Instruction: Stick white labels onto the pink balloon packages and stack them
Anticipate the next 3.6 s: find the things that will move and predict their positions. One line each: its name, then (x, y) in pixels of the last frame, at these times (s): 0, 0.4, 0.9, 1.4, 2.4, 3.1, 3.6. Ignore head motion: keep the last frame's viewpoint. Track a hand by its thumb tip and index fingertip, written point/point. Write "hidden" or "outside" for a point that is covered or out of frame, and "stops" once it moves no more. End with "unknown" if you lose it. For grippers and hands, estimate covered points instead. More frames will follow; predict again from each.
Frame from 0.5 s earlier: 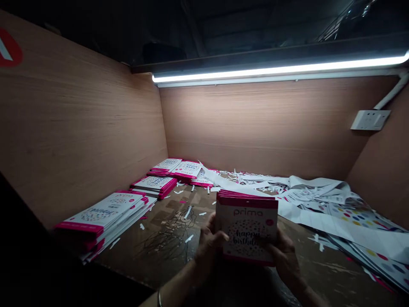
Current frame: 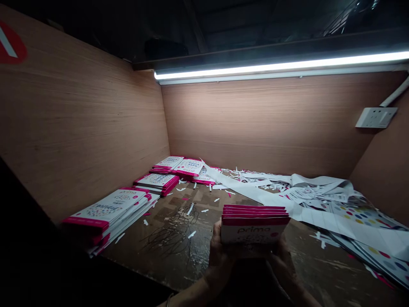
stack of pink balloon packages: (252, 232) (252, 230) (245, 233) (241, 228) (242, 226) (240, 228) (239, 248)
white paper strip: hidden hidden hidden hidden (261, 180) (262, 164) (278, 215)
left hand: (245, 249)/(229, 223) (247, 243)/(235, 218) (239, 223)/(240, 218) (233, 223)/(234, 218) (233, 222)/(235, 220) (233, 222)/(236, 219) (231, 234)/(231, 230)
right hand: (260, 242)/(265, 226) (261, 241)/(264, 228) (248, 226)/(249, 222) (252, 182)/(251, 181) (246, 184)/(246, 181) (264, 163)/(264, 164) (293, 216)/(296, 216)

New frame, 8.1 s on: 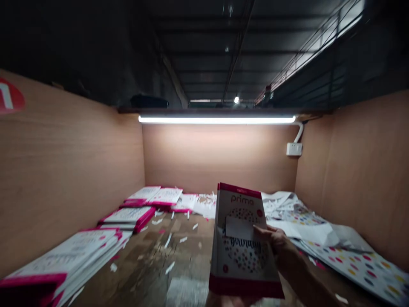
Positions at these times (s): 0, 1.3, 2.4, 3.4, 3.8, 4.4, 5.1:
stack of pink balloon packages: (243, 241) (242, 301) (239, 298) (239, 298) (240, 298) (240, 304) (235, 297)
white paper strip: (239, 229) (232, 281) (230, 283) (237, 289) (236, 289) (230, 290) (234, 288)
left hand: (219, 256)/(225, 251) (219, 290)/(219, 284) outside/(226, 285) outside/(232, 296) outside/(233, 300) outside/(232, 301) outside/(233, 301)
right hand: (255, 231)/(249, 228) (248, 295)/(231, 288) (248, 295)/(229, 284) outside/(242, 291) outside/(241, 291) (224, 273)/(219, 258) outside/(240, 288)

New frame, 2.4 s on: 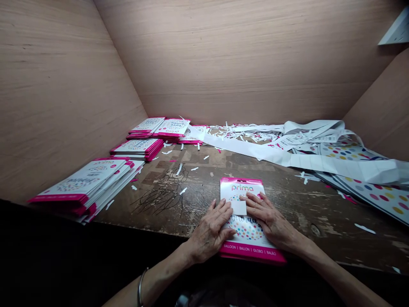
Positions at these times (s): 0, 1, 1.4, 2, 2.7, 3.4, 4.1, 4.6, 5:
white paper strip: (239, 207) (245, 212) (245, 212) (239, 211) (243, 211) (246, 210) (244, 206) (248, 211) (247, 205)
left hand: (233, 231)/(235, 210) (243, 245)/(240, 217) (243, 245)/(241, 219) (255, 272)/(240, 220) (252, 272)/(240, 219) (248, 258)/(251, 219) (246, 254)/(254, 220) (242, 268)/(247, 213) (235, 263)/(248, 218)
right hand: (256, 215)/(237, 207) (264, 231)/(251, 213) (262, 230)/(249, 213) (232, 198)/(228, 185) (261, 231)/(248, 211) (262, 229)/(249, 214) (258, 229)/(248, 210) (259, 229)/(247, 217) (342, 241)/(329, 219)

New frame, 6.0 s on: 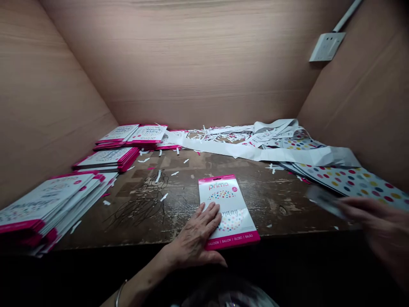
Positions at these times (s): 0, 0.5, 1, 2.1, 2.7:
stack of pink balloon packages: (226, 211) (223, 213) (224, 213) (177, 231) outside
barcode label on clear tape: (326, 201) (221, 202) (222, 206) hidden hidden
left hand: (223, 268)/(223, 215) (225, 271)/(224, 216) (224, 271)/(223, 217) (180, 268)/(180, 243) outside
right hand: (313, 201)/(310, 202) (229, 203)/(232, 207) (228, 203)/(231, 199) unknown

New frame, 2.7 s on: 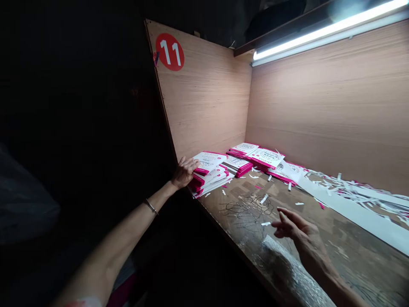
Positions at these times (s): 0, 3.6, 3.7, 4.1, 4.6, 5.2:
stack of pink balloon packages: (235, 163) hidden (264, 172) (389, 259) (408, 279) (405, 276)
right hand: (281, 213)/(277, 209) (310, 226)/(300, 225) (329, 221)/(324, 213) (400, 290)/(390, 271) (391, 306)/(392, 299) outside

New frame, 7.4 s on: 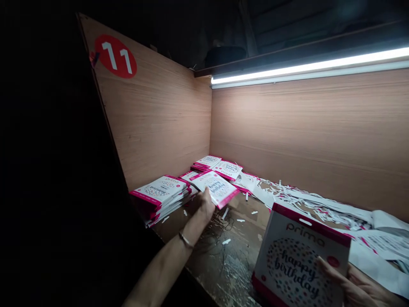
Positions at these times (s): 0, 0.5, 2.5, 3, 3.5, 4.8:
stack of pink balloon packages: (300, 264) (307, 274) hidden hidden (277, 242) (269, 273)
pink balloon package: (226, 194) (197, 175) stops
white paper strip: hidden hidden (302, 185) (302, 187) (308, 164) (285, 267)
right hand: (319, 261)/(314, 247) (335, 269)/(331, 256) (307, 191)/(309, 192) (306, 190)/(312, 193) (313, 166)/(314, 170) (307, 259)/(308, 266)

